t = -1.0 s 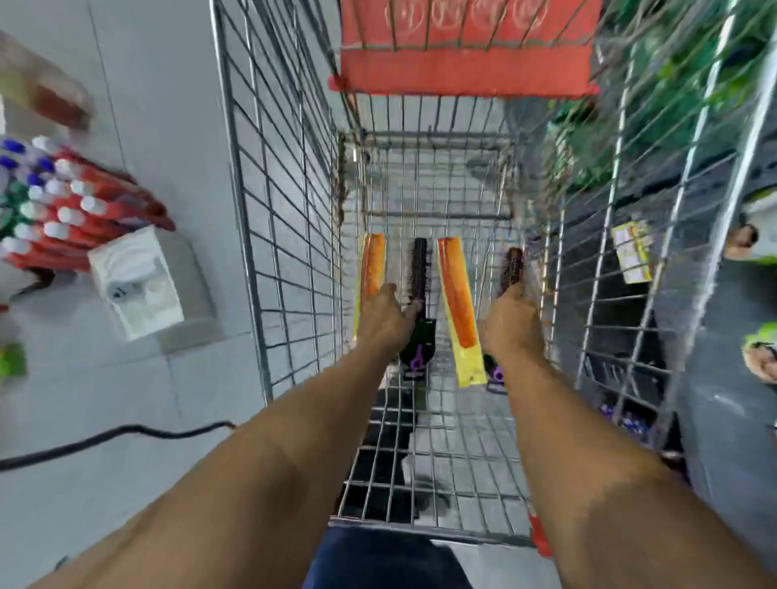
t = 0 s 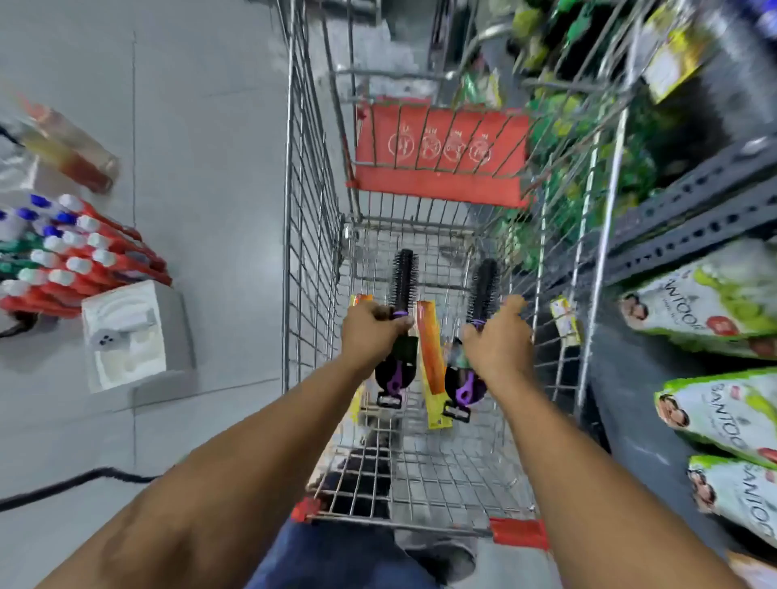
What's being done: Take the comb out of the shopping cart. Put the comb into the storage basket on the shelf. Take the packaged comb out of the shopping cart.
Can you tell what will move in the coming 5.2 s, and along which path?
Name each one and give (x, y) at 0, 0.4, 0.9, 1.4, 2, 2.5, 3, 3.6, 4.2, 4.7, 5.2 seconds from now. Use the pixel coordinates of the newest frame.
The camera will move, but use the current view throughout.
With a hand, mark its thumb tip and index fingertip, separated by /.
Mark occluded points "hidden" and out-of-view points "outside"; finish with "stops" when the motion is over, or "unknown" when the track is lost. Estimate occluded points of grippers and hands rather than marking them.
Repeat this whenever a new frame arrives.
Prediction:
round hairbrush with purple handle: (399, 325) (537, 285) outside outside outside outside outside hidden hidden hidden hidden
round hairbrush with purple handle: (472, 338) (678, 336) hidden hidden outside outside outside hidden hidden hidden hidden
orange comb in yellow packaging: (358, 364) (358, 364) (358, 364) (358, 364) (358, 364) (358, 364) (358, 364) (358, 364) (358, 364) (358, 347) (376, 355)
left hand: (414, 319)/(397, 321) (603, 281)/(577, 289) unknown
right hand: (472, 325)/(506, 308) (726, 312)/outside unknown

